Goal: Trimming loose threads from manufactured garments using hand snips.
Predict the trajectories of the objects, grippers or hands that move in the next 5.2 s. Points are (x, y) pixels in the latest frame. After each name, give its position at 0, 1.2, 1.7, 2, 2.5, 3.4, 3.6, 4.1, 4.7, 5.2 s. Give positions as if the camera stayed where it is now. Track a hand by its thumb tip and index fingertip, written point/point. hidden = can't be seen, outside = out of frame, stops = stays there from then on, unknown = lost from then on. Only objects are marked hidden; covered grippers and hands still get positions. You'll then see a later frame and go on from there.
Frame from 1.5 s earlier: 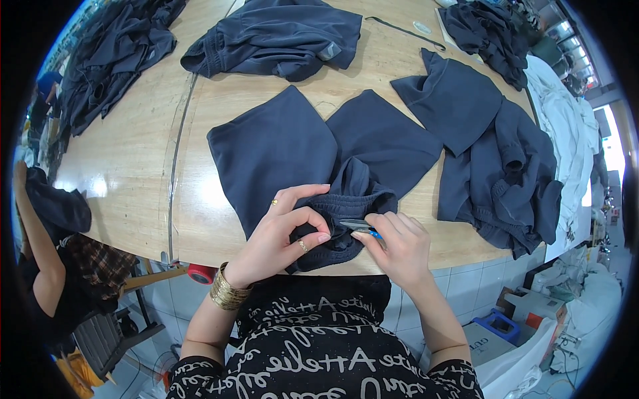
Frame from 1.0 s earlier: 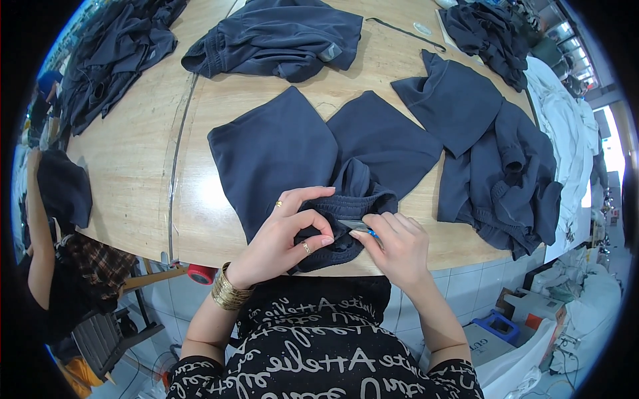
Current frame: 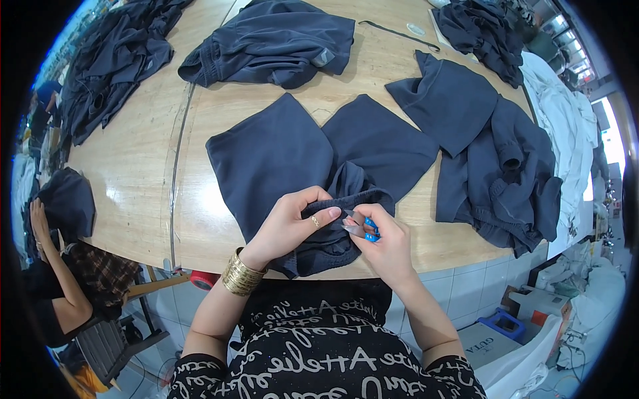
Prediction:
blue-handled thread snips: (363, 229) (383, 225) (373, 221) (372, 220) (387, 216) (373, 226) (372, 225) (371, 225) (372, 225) (366, 224)
left hand: (338, 212)/(330, 215) (340, 219)/(340, 212) (344, 214)/(340, 211) (344, 214)/(340, 210) (349, 243)/(344, 231) (336, 214)/(324, 219) stops
right hand: (349, 225)/(356, 215) (372, 236)/(384, 221) (363, 228)/(376, 217) (365, 227)/(376, 216) (373, 221)/(387, 210) (361, 235)/(374, 217) (362, 235)/(375, 219) (364, 234)/(375, 217) (364, 235)/(376, 217) (358, 231)/(371, 215)

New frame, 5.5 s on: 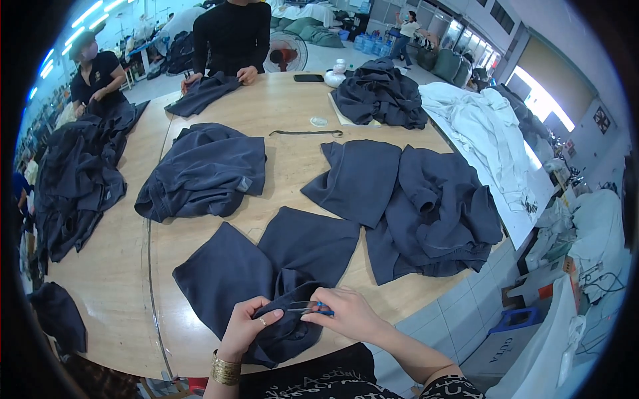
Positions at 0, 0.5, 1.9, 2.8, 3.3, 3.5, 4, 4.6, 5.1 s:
left hand: (281, 312)/(277, 315) (268, 303)/(268, 307) (278, 311)/(277, 313) stops
right hand: (304, 318)/(312, 304) (302, 318)/(307, 308) (300, 319)/(303, 307) (299, 319)/(304, 307) (301, 319)/(304, 307) (301, 318)/(305, 308) (302, 318)/(305, 300) (304, 334)/(309, 311) (304, 331)/(309, 315)

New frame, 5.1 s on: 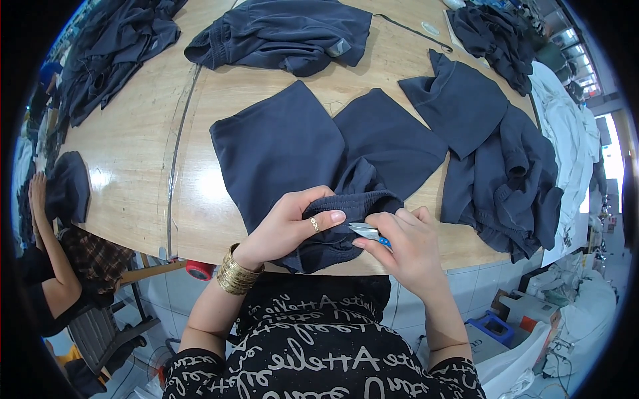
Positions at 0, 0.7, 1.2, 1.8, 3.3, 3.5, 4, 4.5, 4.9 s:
blue-handled thread snips: (375, 235) (381, 230) (385, 232) (382, 221) (382, 224) (383, 219) (384, 222) (393, 214) (400, 208)
right hand: (357, 245)/(371, 227) (359, 237)/(374, 223) (357, 230)/(370, 215) (364, 213)/(372, 198) (357, 222)/(366, 203) (361, 215)/(370, 199) (365, 229)/(380, 210) unknown

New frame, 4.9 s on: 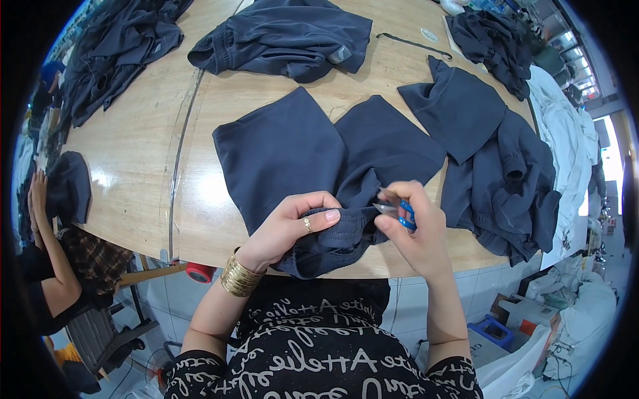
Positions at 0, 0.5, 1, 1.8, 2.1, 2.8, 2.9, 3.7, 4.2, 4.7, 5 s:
navy shorts with elastic waistband: (330, 175) (321, 161) (271, 162) (281, 156) (284, 158) hidden hidden (290, 160) stops
blue-handled thread snips: (398, 211) (473, 196) (399, 148) (413, 197) (389, 188) (334, 229) (335, 230) (333, 235) (342, 224) (344, 217) (340, 218)
left hand: (336, 213)/(340, 222) (228, 191)/(247, 160) (260, 246)/(262, 229) (215, 177)/(256, 160) (217, 177)/(260, 160) unknown
right hand: (367, 220)/(382, 205) (455, 184)/(458, 183) (369, 146)/(370, 120) (402, 180)/(400, 170) (383, 196)/(376, 164) (317, 221)/(315, 243) (316, 222)/(314, 244) (310, 231)/(316, 252) (320, 218)/(320, 238) (315, 212)/(319, 198) (323, 217)/(325, 203)

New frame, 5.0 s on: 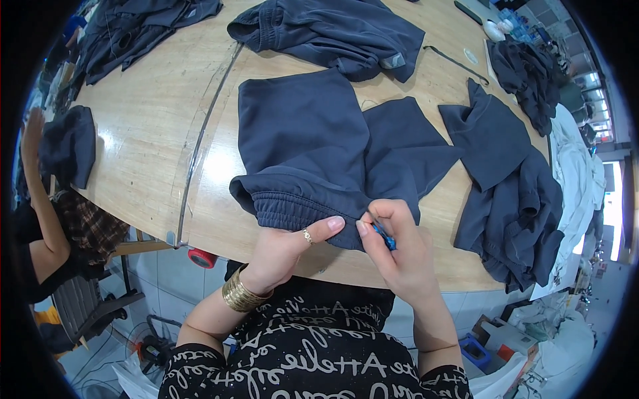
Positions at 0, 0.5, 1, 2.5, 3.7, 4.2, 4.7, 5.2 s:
blue-handled thread snips: (381, 232) (412, 253) (413, 261) (428, 223) (441, 220) (413, 212) (383, 233) (381, 236)
left hand: (335, 220)/(331, 193) (328, 210)/(332, 188) (319, 205)/(323, 183) (302, 213)/(318, 206) (322, 220)/(341, 223) (310, 227)/(335, 227) (330, 231)/(336, 212) (336, 236)/(337, 208)
right hand: (363, 228)/(370, 215) (378, 245)/(385, 237) (383, 244)/(377, 226) (406, 221)/(409, 199) (415, 203)/(416, 207) (404, 204)/(412, 195) (356, 230)/(359, 218) (357, 223)/(362, 221)

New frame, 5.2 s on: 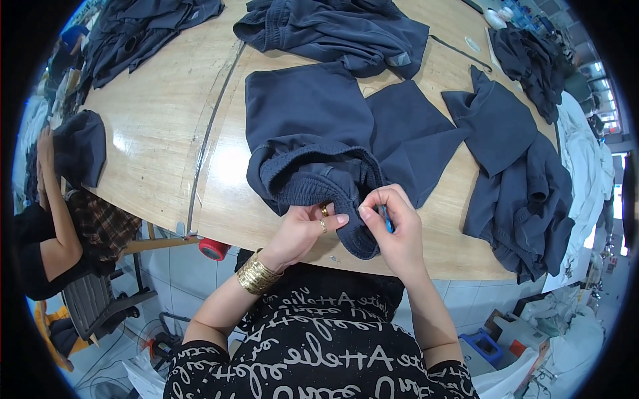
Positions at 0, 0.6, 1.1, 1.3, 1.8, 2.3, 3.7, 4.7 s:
blue-handled thread snips: (386, 219) (388, 206) (377, 219) (374, 220) (361, 223) (359, 224) (374, 229) (363, 225)
left hand: (342, 221)/(343, 194) (326, 237)/(325, 227) (346, 215)/(343, 209) (338, 210)/(334, 205) (335, 205)/(334, 207) (331, 211)/(331, 212) (335, 226)/(333, 219) (329, 197)/(330, 202)
right hand: (362, 207)/(367, 204) (368, 201)/(367, 209) (351, 213)/(360, 206) (357, 222)/(373, 211) (351, 228)/(367, 222) stops

